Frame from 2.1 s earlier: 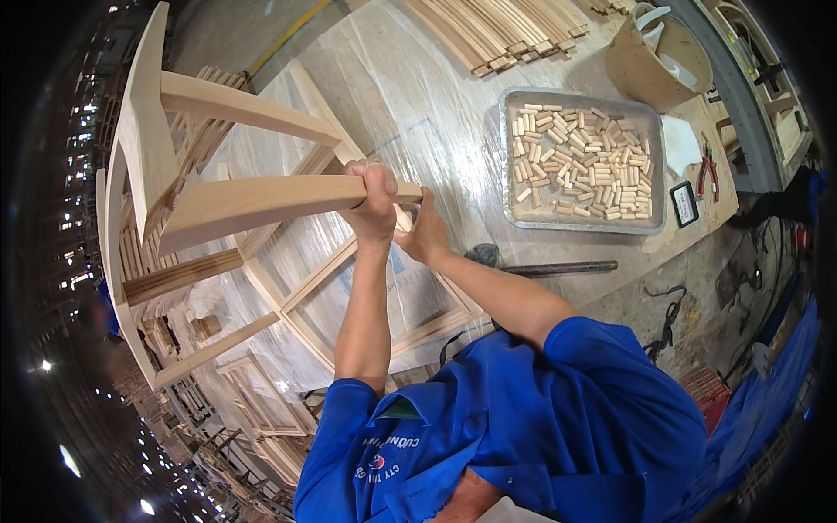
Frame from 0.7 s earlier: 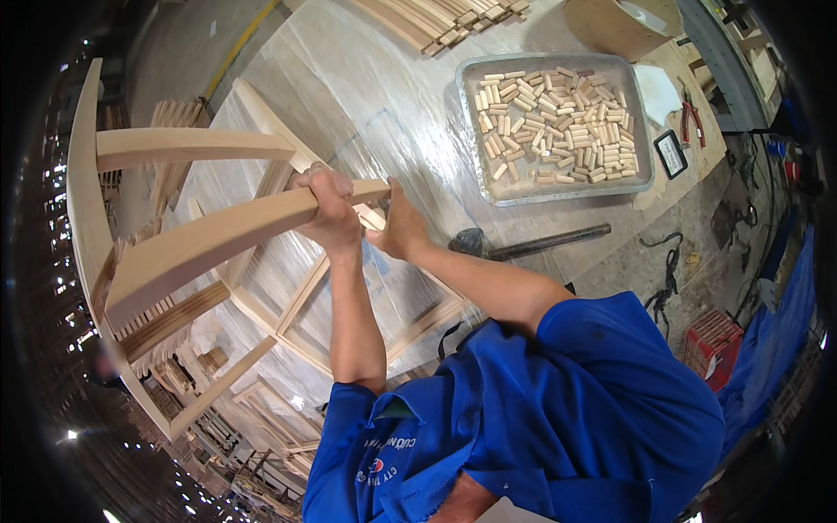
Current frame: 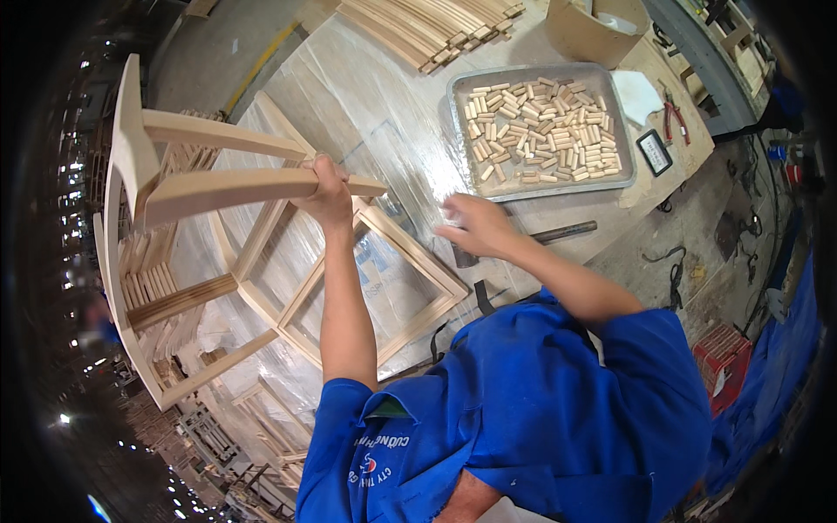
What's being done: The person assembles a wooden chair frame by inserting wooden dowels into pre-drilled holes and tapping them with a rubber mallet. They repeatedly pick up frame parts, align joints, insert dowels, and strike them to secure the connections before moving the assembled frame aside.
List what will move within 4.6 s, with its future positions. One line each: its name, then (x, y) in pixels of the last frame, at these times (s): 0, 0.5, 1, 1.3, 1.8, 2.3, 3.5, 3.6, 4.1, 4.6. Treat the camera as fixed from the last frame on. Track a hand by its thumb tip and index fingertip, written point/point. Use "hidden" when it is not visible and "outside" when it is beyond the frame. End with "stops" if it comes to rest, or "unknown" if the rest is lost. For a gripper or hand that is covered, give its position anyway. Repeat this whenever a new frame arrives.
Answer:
assembled wooden chair frame: (262, 242) (252, 252) (243, 257) (238, 263) (227, 271) (226, 281) (225, 282) (225, 283) (226, 277) (237, 271)
black rubber mallet: (539, 237) (496, 233) (418, 217) (519, 126) (419, 206) (409, 220) hidden hidden (214, 190) (429, 167)
left hand: (322, 158)/(332, 173) (316, 155)/(329, 173) (317, 170)/(324, 188) (302, 160)/(312, 180) (278, 172)/(291, 195) (280, 170)/(296, 197) (287, 161)/(298, 181) (287, 161)/(296, 179) (292, 158)/(299, 171) (304, 145)/(304, 150)
right hand: (441, 235)/(447, 206) (520, 244)/(520, 246) (423, 206)/(424, 225) (520, 125)/(508, 141) (421, 199)/(422, 217) (415, 220)/(418, 233) unknown

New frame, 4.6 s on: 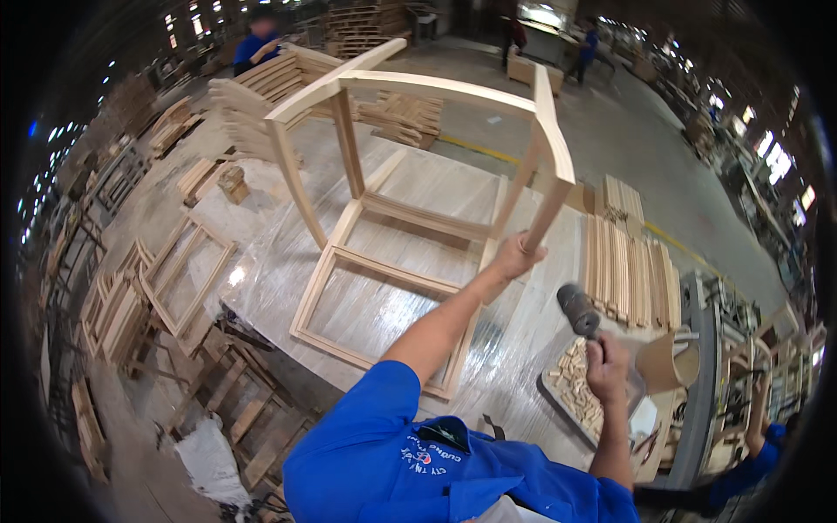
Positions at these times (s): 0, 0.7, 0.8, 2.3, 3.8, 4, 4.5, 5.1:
assembled wooden chair frame: (412, 216) (442, 247) (442, 247) (501, 431) outside outside outside outside
black rubber mallet: (587, 327) (530, 398) stops
left hand: (542, 247)/(533, 246) (469, 178)/(470, 166) (454, 112)/(445, 90) unknown
right hand: (584, 340)/(588, 336) (510, 380)/(514, 378) (457, 383)/(452, 392) (401, 449)/(393, 442) outside outside outside outside

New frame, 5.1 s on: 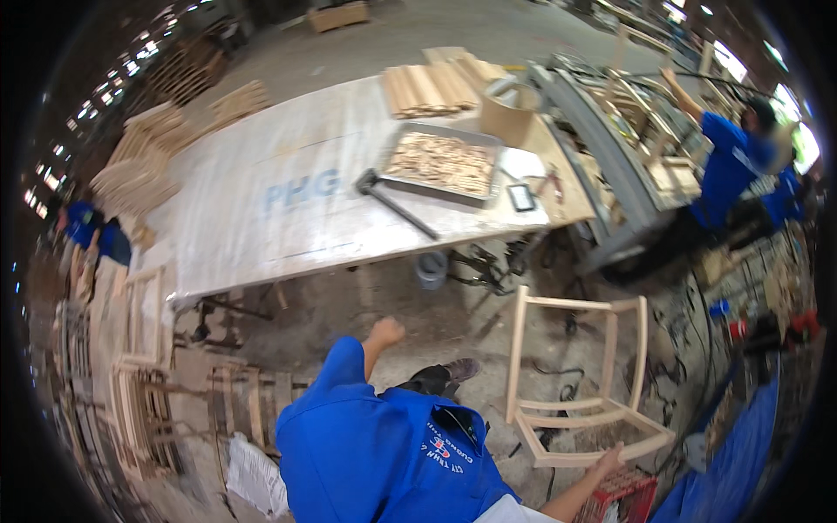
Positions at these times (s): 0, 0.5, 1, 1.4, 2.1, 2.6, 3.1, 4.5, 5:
assembled wooden chair frame: (582, 386) (547, 350) (563, 358) stops
H-shaped wooden leg assembly: hidden (111, 169) (111, 169) (111, 169) (111, 169) (115, 170) (118, 173) (273, 156) (267, 166)
left hand: (408, 325)/(401, 326) (318, 397)/(322, 408) (226, 347)/(232, 355) (240, 375)/(244, 378) (139, 203)/(143, 206) (122, 164)/(114, 179) (117, 161)/(118, 166) (226, 234)/(229, 221) (235, 232)/(232, 218)
right hand: (622, 437)/(618, 447) (572, 353)/(582, 357) (316, 289)/(319, 279) (264, 243)/(268, 237) (203, 231)/(206, 221) (197, 237)/(201, 226) (197, 237)/(201, 228) (254, 208)/(266, 221) (307, 282)/(309, 287)

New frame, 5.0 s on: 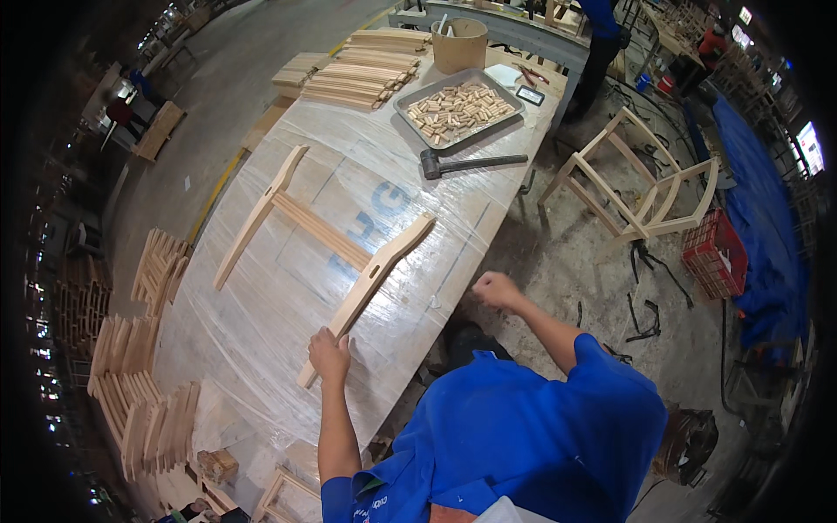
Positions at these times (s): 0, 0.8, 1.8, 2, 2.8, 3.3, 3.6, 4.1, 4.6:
H-shaped wooden leg assembly: (323, 231) (320, 191) (314, 203) (314, 196) (313, 183) (312, 184) (312, 187) (311, 197) (310, 207)
small wooden dowel: hidden hidden hidden (460, 121) (412, 188) (412, 195) (421, 198) (417, 197) (412, 201)
left hand: (343, 333)/(324, 326) (357, 280)/(338, 272) (356, 296)/(339, 287) (357, 286)/(336, 275) (399, 224)/(387, 214) (398, 225)/(386, 214) (399, 226)/(387, 215) (403, 230)/(392, 219) (405, 232)/(397, 227)
right hand: (472, 287)/(476, 291) (476, 119)/(480, 119) (473, 131)/(471, 129) (459, 131)/(457, 126) (419, 186)/(414, 186) (420, 191)/(414, 192) (426, 198)/(422, 200) (422, 193)/(419, 196) (418, 197)/(414, 198)

